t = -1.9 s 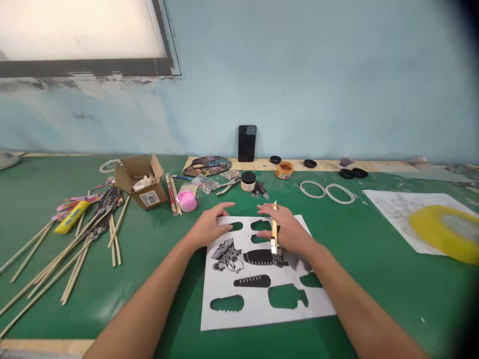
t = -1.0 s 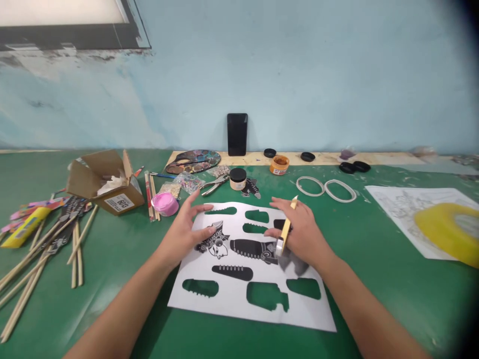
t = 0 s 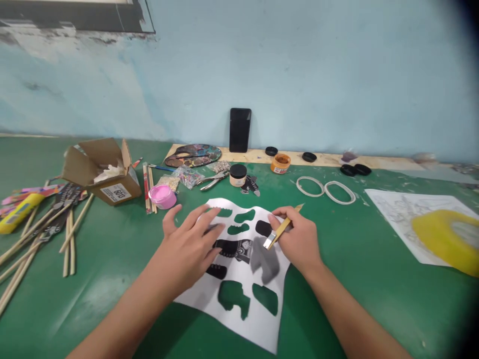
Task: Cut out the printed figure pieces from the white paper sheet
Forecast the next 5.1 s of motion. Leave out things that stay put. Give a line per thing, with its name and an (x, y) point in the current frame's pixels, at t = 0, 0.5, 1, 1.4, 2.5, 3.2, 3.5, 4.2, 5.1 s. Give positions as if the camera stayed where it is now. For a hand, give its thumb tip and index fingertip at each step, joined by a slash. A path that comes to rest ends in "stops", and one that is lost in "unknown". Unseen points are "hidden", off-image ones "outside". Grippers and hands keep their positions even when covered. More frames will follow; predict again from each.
white paper sheet with printed figure pieces: (234, 258) (216, 237) (212, 239) (231, 224) (221, 213) (219, 226) stops
gold craft knife: (281, 228) (274, 234) (270, 236) (280, 223) (262, 237) (281, 233) (281, 234) (279, 236) (276, 243)
left hand: (216, 241)/(226, 229) (193, 212)/(208, 204) (225, 251)/(225, 216) (233, 266)/(238, 231) (238, 229)/(246, 213) (239, 233)/(244, 216) (233, 236)/(240, 219) (242, 240)/(247, 216) (242, 239)/(246, 216)
right hand: (271, 216)/(272, 218) (263, 226)/(264, 228) (260, 230)/(262, 232) (277, 224)/(272, 224) (254, 234)/(251, 226) (253, 226)/(251, 227) (253, 228)/(251, 233) (249, 229)/(251, 235) (248, 230)/(249, 236)

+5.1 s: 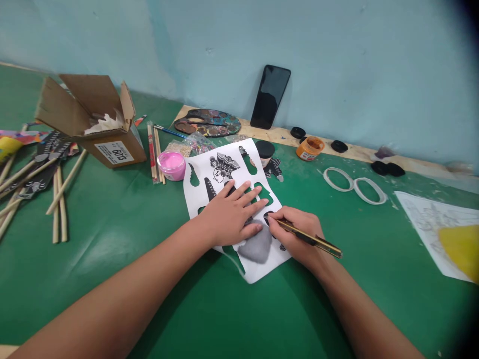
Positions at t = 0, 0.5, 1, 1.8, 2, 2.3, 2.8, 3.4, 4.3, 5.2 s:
gold craft knife: (307, 238) (308, 242) (309, 244) (312, 247) (312, 248) (313, 249) (315, 250) (319, 250) (320, 246) (320, 254)
right hand: (271, 219)/(272, 225) (272, 221)/(271, 227) (272, 222)/(272, 229) (272, 224)/(273, 232) (273, 225)/(273, 233) (273, 226)/(274, 234) (274, 228)/(274, 235) (276, 229)/(277, 237) (278, 232)/(277, 234) (279, 233)/(280, 240)

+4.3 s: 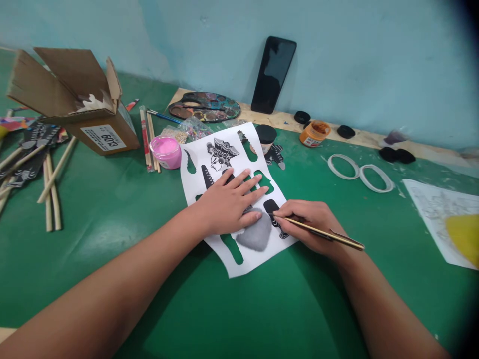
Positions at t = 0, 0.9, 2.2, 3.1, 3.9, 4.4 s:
white paper sheet with printed figure pieces: (234, 194) (232, 197) (231, 203) (229, 222) (225, 214) (223, 210)
gold craft knife: (322, 233) (321, 242) (321, 239) (311, 252) (321, 244) (322, 250)
right hand: (278, 220)/(277, 222) (279, 221)/(280, 228) (281, 222)/(282, 229) (277, 224)/(278, 232) (281, 225)/(278, 228) (280, 228)/(279, 232)

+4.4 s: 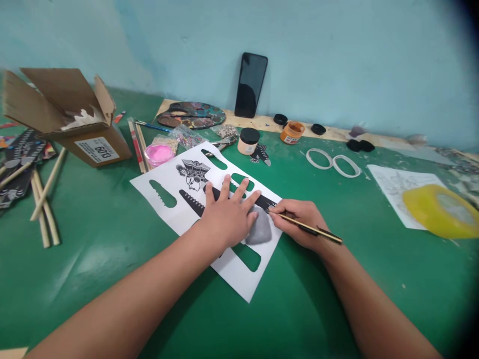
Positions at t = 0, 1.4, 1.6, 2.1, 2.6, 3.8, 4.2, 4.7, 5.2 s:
white paper sheet with printed figure pieces: (219, 207) (218, 206) (217, 201) (220, 200) (220, 199) (229, 196) (230, 195) (236, 193) (237, 188)
gold craft knife: (308, 228) (312, 228) (309, 214) (313, 221) (316, 221) (313, 209) (313, 209) (313, 206) (319, 196)
right hand: (272, 216)/(271, 220) (276, 218)/(275, 223) (275, 216)/(274, 219) (277, 217)/(276, 221) (278, 218)/(279, 223) (279, 216)/(276, 217) (280, 216)/(276, 218) (281, 215)/(275, 217) (282, 208)/(281, 210)

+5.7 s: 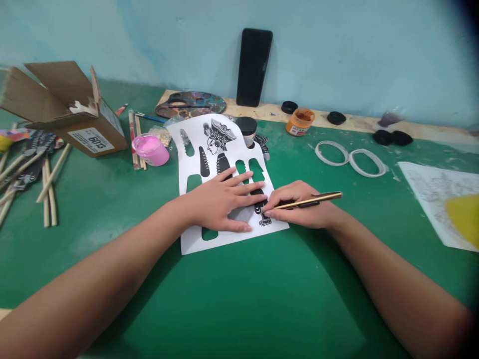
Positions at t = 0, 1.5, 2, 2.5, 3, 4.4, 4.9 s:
white paper sheet with printed figure pieces: (225, 185) (227, 187) (222, 191) (253, 166) (247, 181) (245, 177) (245, 171)
gold craft knife: (305, 202) (331, 191) (273, 202) (359, 206) (349, 214) (320, 211) (313, 215)
left hand: (251, 231)/(268, 199) (250, 232)/(267, 189) (230, 182)/(237, 182) (319, 274)/(303, 255) (272, 195)/(255, 175) (280, 208)/(263, 176) (277, 212)/(259, 172)
right hand: (269, 215)/(264, 216) (287, 172)/(274, 170) (259, 200)/(271, 194) (322, 178)/(347, 185) (307, 191)/(328, 195) (285, 200)/(319, 197) (283, 202)/(317, 201)

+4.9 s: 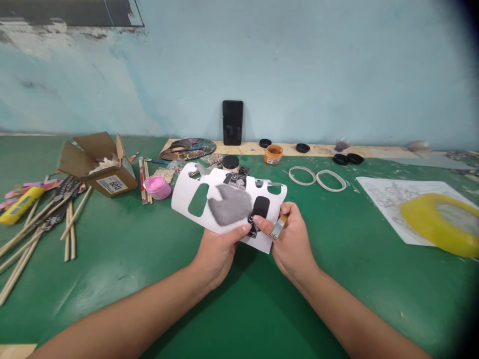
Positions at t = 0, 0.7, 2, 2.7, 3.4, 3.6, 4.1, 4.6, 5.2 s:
white paper sheet with printed figure pieces: (228, 197) (226, 199) (258, 203) (274, 222) (276, 230) stops
gold craft knife: (279, 225) (279, 225) (391, 199) (275, 222) (264, 229) (266, 229) (265, 231) (264, 235) (265, 238)
left hand: (252, 224)/(239, 197) (249, 224)/(249, 208) (239, 255)/(249, 233) (237, 241)/(227, 217) (227, 234)/(236, 217) (226, 236)/(237, 218) stops
right hand: (256, 217)/(283, 215) (256, 217)/(282, 215) (381, 179)/(392, 193) (244, 228)/(241, 226) (235, 237)/(238, 241) (235, 236)/(238, 240) (235, 238)/(238, 241) (235, 239)/(237, 244) (239, 241)/(238, 246)

